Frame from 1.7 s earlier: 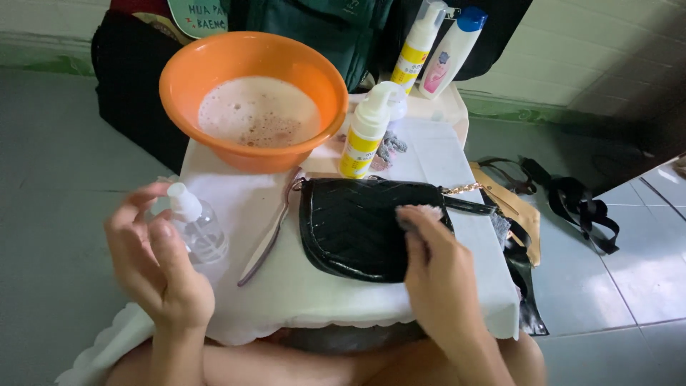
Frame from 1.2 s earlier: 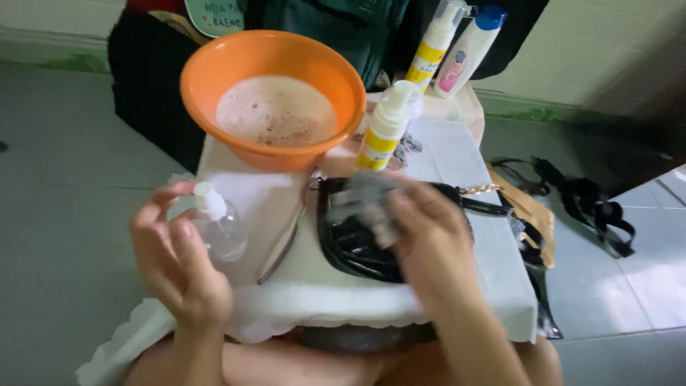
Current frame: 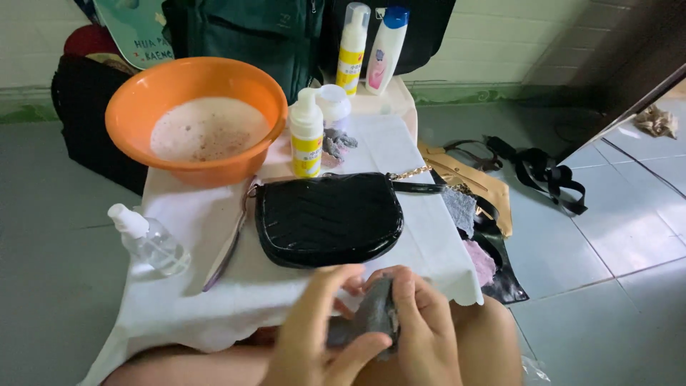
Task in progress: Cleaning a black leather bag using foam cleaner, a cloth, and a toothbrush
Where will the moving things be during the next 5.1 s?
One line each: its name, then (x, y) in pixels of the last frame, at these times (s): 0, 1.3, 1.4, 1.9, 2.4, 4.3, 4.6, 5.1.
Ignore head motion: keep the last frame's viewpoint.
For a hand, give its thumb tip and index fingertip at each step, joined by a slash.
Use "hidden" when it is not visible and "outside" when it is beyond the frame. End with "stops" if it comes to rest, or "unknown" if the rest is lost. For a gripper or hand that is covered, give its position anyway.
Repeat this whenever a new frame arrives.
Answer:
gray cleaning cloth: (373, 314) hidden hidden (193, 49) hidden (400, 320) (418, 319) (427, 280)
left hand: (380, 339)/(358, 277) (299, 314)/(306, 298) (299, 313)/(305, 298) (295, 314)/(303, 300) (307, 313)/(314, 300) (395, 297)/(380, 300) (421, 324)/(401, 313) (420, 269)/(408, 251)
right hand: (405, 274)/(370, 290) (144, 23)/(165, 65) (143, 28)/(163, 66) outside/(143, 12) outside/(136, 9) (449, 314)/(433, 301) (451, 318)/(421, 291) (492, 245)/(498, 242)

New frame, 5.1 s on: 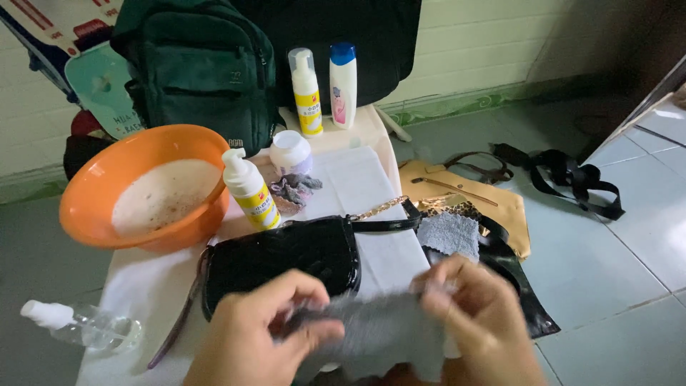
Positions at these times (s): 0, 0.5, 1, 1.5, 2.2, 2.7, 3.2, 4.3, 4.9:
black leather handbag: (281, 261) (281, 261) (281, 261) (281, 261) (316, 274) (267, 294) (237, 318) (271, 305) (278, 300)
gray cleaning cloth: (370, 332) (379, 165) (367, 162) (352, 166) stops
left hand: (338, 331)/(323, 311) (352, 135)/(345, 137) (349, 157)/(350, 146) (232, 321)/(216, 295) (262, 358)/(250, 317) (233, 354)/(236, 325) (208, 377)/(194, 348) (254, 375)/(221, 341) (254, 365)/(225, 352)
right hand: (422, 294)/(430, 289) (404, 142)/(404, 140) (403, 151)/(404, 147) (425, 259)/(422, 243) (372, 245)/(365, 245) (200, 343)/(192, 308) (269, 305)/(271, 295) (341, 247)/(344, 247) (358, 277)/(352, 267)

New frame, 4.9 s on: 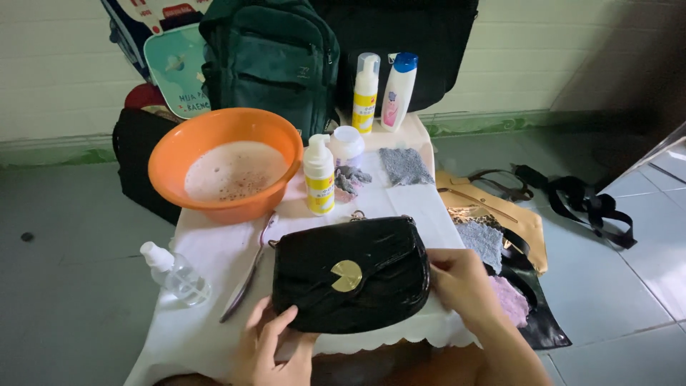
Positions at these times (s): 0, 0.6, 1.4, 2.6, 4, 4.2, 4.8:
clear spray bottle: (178, 276) (178, 276) (178, 276) (178, 276) (183, 281) (186, 269) (297, 250)
left hand: (319, 332)/(298, 315) (336, 333)/(302, 298) (354, 313)/(347, 275) (364, 327)/(366, 286) (206, 267)/(157, 237) (207, 259)/(184, 226) (299, 250)/(324, 208)
right hand: (420, 264)/(412, 255) (381, 283)/(374, 258) (375, 299)/(370, 268) (394, 315)/(391, 287) (450, 216)/(441, 213) (447, 215)/(438, 213) (454, 215)/(440, 216)

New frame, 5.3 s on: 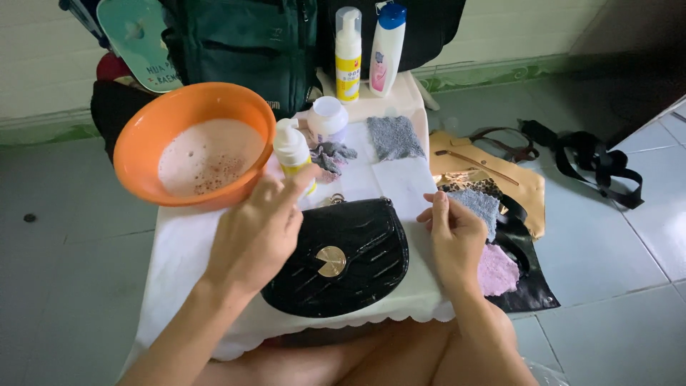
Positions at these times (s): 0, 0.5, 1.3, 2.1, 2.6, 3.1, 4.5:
gray and pink cloth: (333, 158) (333, 158) (333, 158) (333, 158) (333, 158) (333, 158) (363, 308)
clear spray bottle: (235, 242) (196, 244) (256, 223) (241, 266) (160, 245) (138, 277) (140, 281)
left hand: (288, 206)/(312, 164) (198, 246)/(207, 203) (280, 226)/(299, 189) (246, 265)/(247, 231) (181, 233)/(145, 205) (189, 272)/(97, 240) (330, 349)/(344, 280)
right hand: (439, 197)/(423, 200) (434, 196)/(420, 200) (435, 198)/(419, 204) (432, 197)/(416, 204) (431, 196)/(415, 204) (419, 196)/(406, 207) (330, 314)/(326, 272)

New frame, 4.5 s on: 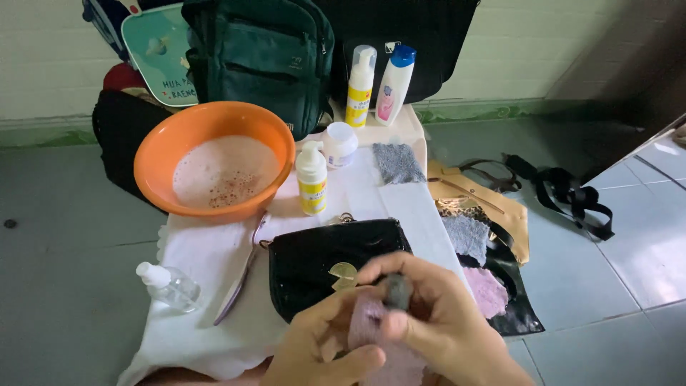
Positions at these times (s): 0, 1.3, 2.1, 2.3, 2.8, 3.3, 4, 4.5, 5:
gray and pink cloth: (382, 322) (340, 319) (330, 352) (344, 347) (382, 339) (400, 289) (334, 326) (375, 231) (329, 289)
left hand: (369, 354)/(373, 292) (306, 339)/(328, 322) (300, 340)/(306, 319) (312, 349)/(312, 320) outside/(394, 363) (290, 350)/(269, 308) (267, 350)/(279, 308) (231, 357)/(268, 308) (248, 343)/(271, 310)
right hand: (383, 317)/(368, 281) (325, 358)/(325, 332) (362, 368)/(369, 346) (377, 351)/(373, 340) (410, 357)/(388, 344) (388, 319)/(392, 283) (311, 369)/(312, 327) (358, 251)/(363, 226) (329, 278)/(313, 275)

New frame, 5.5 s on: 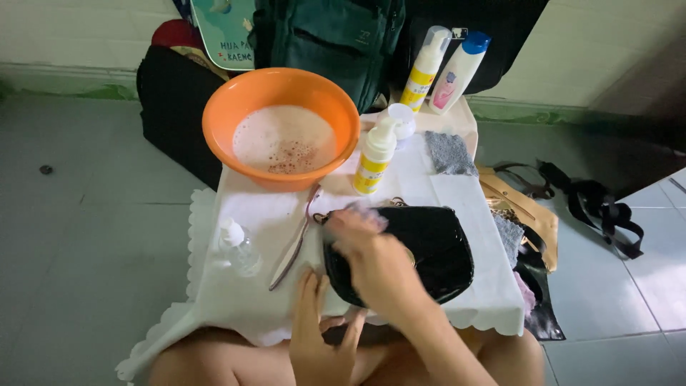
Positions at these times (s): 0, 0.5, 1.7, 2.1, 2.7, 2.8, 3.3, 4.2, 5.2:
gray and pink cloth: (362, 219) (368, 319) (327, 261) (453, 319) (469, 312) (486, 322) (484, 294) (365, 277) (461, 187)
left hand: (363, 318)/(321, 279) (360, 325)/(315, 296) unknown
right hand: (354, 258)/(330, 232) (415, 308)/(381, 279) (323, 321)/(321, 308) (489, 323)/(453, 308) (481, 331)/(480, 308) (516, 316)/(510, 302) (484, 312)/(486, 296) (369, 313)/(352, 285) (462, 203)/(453, 187)

